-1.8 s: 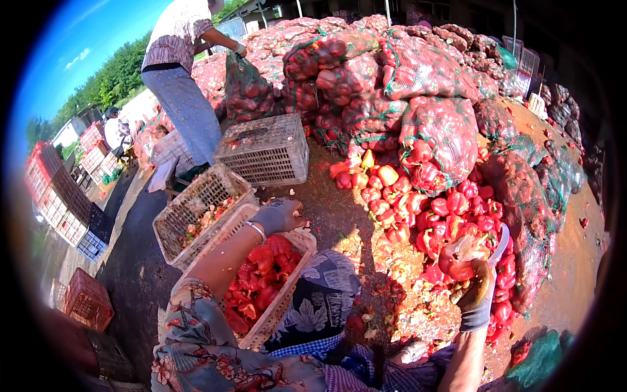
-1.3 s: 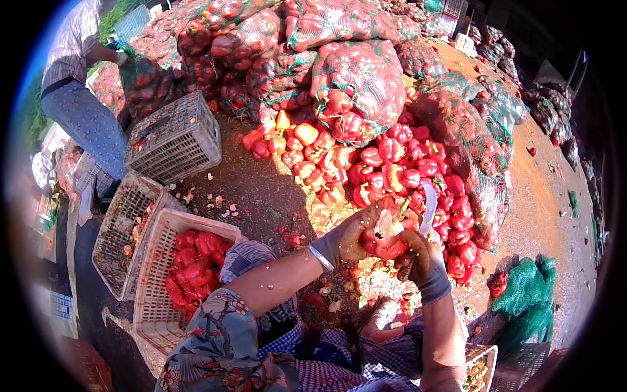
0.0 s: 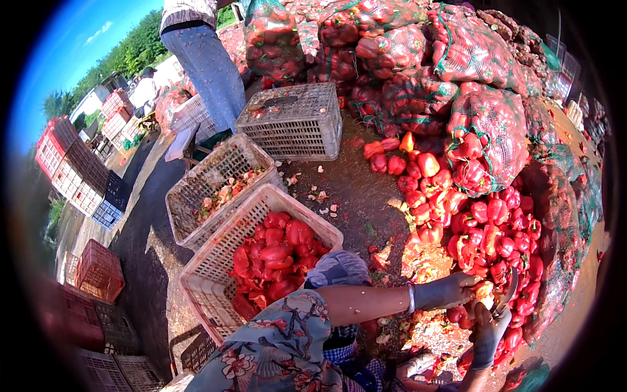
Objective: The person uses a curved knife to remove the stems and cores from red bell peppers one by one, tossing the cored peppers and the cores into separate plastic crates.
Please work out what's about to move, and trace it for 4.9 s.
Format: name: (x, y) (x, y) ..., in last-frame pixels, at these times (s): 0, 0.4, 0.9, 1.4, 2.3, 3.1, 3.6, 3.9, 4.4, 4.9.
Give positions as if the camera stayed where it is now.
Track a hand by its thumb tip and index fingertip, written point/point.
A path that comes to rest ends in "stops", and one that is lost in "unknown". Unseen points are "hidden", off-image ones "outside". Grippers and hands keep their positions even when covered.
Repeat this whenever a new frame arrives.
curved knife: (509, 289) (492, 290) (494, 288) (498, 281) (502, 287) (490, 299) (523, 380) hidden (476, 383) (470, 369)
red bell pepper: (470, 302) (467, 305) (465, 303) (465, 298) (457, 306) (459, 312) (463, 297) (459, 292) hidden hidden
left hand: (473, 294)/(476, 292) (472, 292)/(472, 286) (471, 285)/(476, 276) (473, 285)/(478, 278) (458, 293)/(467, 278) (459, 302)/(474, 292) (468, 278)/(475, 261) (466, 274)/(479, 259) (301, 197)/(308, 189) (448, 262)/(459, 250)
right hand: (479, 305)/(489, 293) (464, 306)/(487, 293) (467, 298)/(481, 290) (469, 295)/(477, 289) (476, 297)/(486, 292) (464, 307)/(468, 311) (512, 377)/(514, 381) unknown

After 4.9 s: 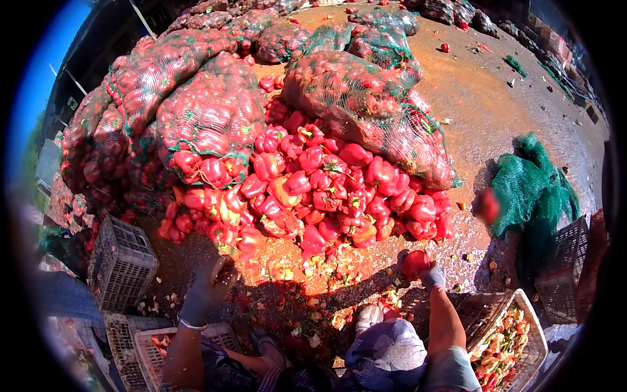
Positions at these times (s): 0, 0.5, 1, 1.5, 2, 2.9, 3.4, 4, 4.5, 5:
curved knife: (427, 260) (423, 267) (317, 243) (289, 233) (276, 270) (293, 270) (268, 286) (276, 265) (309, 242) (302, 244)
red bell pepper: (414, 265) (400, 271) (301, 288) (254, 280) (246, 303) (245, 308) (257, 303) (277, 314) (288, 308) (194, 291)
pale pepper core: hidden hidden hidden hidden hidden (260, 300) (272, 291) (286, 281) (310, 255) (292, 276)
left hand: (232, 282)/(229, 262) (259, 284)/(259, 269) (303, 311)/(284, 243) (256, 287)/(235, 237) (250, 309)/(231, 262) (209, 283)/(244, 260) (237, 267)/(253, 252) (270, 291)/(269, 264) (273, 289)/(270, 263) (175, 289)/(168, 264)
right hand: (417, 272)/(428, 267) (407, 274)/(411, 271) (325, 291)/(320, 247) (265, 278)/(282, 251) (266, 311)/(280, 308) (268, 309)/(267, 279) (277, 302)/(260, 264) (268, 304)/(275, 267) (305, 264)/(312, 237) (279, 292)/(288, 252)

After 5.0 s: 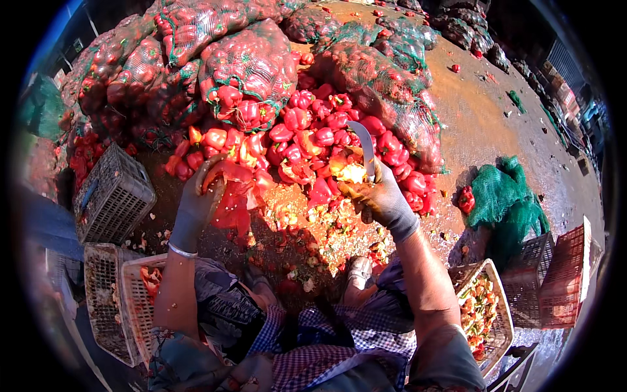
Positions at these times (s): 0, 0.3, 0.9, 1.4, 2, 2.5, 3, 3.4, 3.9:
curved knife: (364, 147) (378, 150) (514, 242) (385, 157) (379, 147) (339, 143) (315, 160) (350, 149) (379, 150)
red bell pepper: (235, 194) (156, 285) hidden hidden hidden hidden hidden hidden hidden
red bell pepper: hidden hidden hidden (373, 163) (368, 151) (305, 175) (296, 170) (297, 169) (310, 171)
left hand: (220, 186)/(222, 161) (148, 269)/(139, 248) (248, 177)/(250, 163) (248, 183)/(251, 171) (253, 184)/(253, 173) (304, 192)/(292, 167) (291, 190)/(288, 166) (280, 190)/(280, 166) (301, 189)/(294, 171)
right hand: (340, 182)/(348, 156) (354, 187)/(361, 170) (502, 260)/(511, 253) (376, 167)/(383, 168) (373, 159)/(377, 161) (329, 162)/(336, 162) (307, 183)/(311, 178) (331, 175)/(328, 179) (356, 171)/(350, 182)

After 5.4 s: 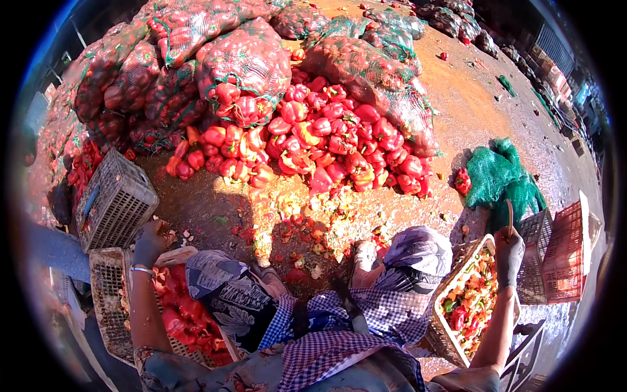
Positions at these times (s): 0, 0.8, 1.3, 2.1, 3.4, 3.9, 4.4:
curved knife: (510, 216) (398, 146) (358, 156) (347, 157) (365, 135) (310, 90) (323, 157)
red bell pepper: (296, 162) (309, 137) (316, 147) (309, 164) (312, 150) (286, 125) (322, 174)
left hand: (173, 237)/(167, 228) (321, 136)/(325, 122) (314, 148)/(312, 127) (296, 166)/(292, 145) (292, 144)/(289, 141) (277, 134)/(283, 130) (306, 159)/(318, 157)
right hand: (499, 231)/(499, 236) (378, 160)/(375, 165) (352, 175)/(351, 172) (333, 174)/(336, 152) (334, 160)/(341, 145) (301, 130)/(297, 110) (325, 185)/(322, 151)

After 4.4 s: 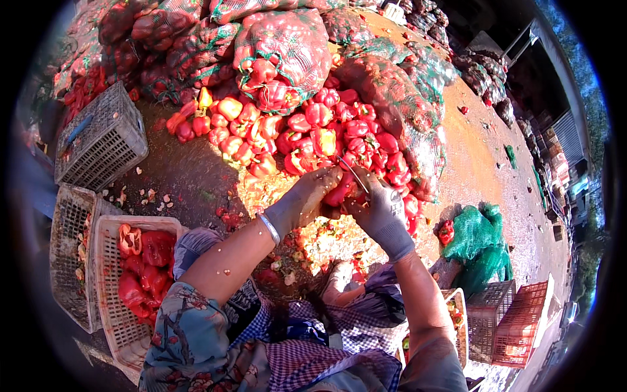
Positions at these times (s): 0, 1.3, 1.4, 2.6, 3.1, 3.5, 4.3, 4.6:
curved knife: (355, 176) (366, 178) (374, 175) (413, 210) (473, 311) (393, 207) (394, 193) (399, 190)
red bell pepper: (340, 189) (342, 216) (342, 223) (330, 200) (128, 240) hidden hidden hidden
left hand: (337, 171)/(347, 174) (339, 208)/(342, 205) (338, 209)/(340, 206) (316, 196)/(322, 170) (120, 212)/(120, 196) (277, 154)/(273, 143) (331, 147)/(313, 134) (325, 157)/(322, 142)
right hand: (347, 203)/(356, 170) (361, 201)/(372, 188) (362, 197)/(375, 184) (406, 223)/(410, 219) (468, 322)/(467, 325) (391, 222)/(392, 216) (385, 205)/(385, 199) (387, 200)/(387, 195)

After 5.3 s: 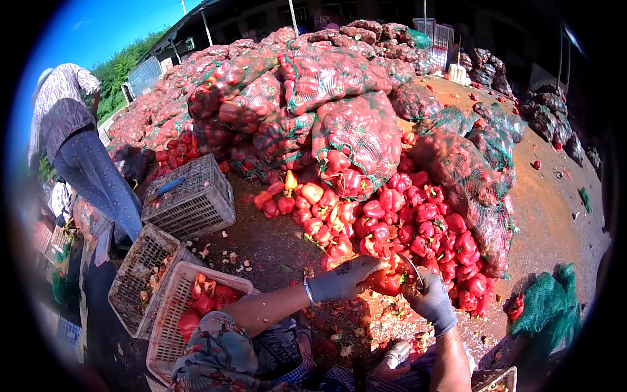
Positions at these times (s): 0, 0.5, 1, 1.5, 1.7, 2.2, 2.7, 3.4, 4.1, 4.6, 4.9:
curved knife: (411, 270) (393, 288) (399, 282) (424, 278) (430, 275) (446, 265) (508, 288) (534, 330) (446, 268) (428, 267) (398, 265)
orange-red bell pepper: (387, 276) (379, 298) (382, 287) (390, 287) (393, 286) (380, 264) (314, 233) hidden hidden hidden hidden
red bell pepper: hidden hidden hidden hidden hidden hidden hidden hidden (376, 230) (382, 243) (379, 256)
left hand: (368, 285)/(385, 263) (363, 301)/(379, 278) (370, 292)/(380, 265) (369, 289)/(381, 263) (371, 286)/(383, 262) (361, 273)/(371, 249) (281, 254)/(292, 233) (280, 243)/(280, 230) (377, 239)/(383, 225) (378, 249)/(382, 224) (372, 266)/(371, 239)
right hand: (406, 287)/(405, 273) (393, 313)/(390, 295) (396, 309)/(396, 287) (405, 306)/(403, 285) (407, 302)/(407, 285) (424, 289)/(424, 279) (483, 307)/(485, 301) (514, 338)/(518, 334) (428, 287)/(430, 284) (415, 285)/(415, 284) (391, 287)/(395, 285)

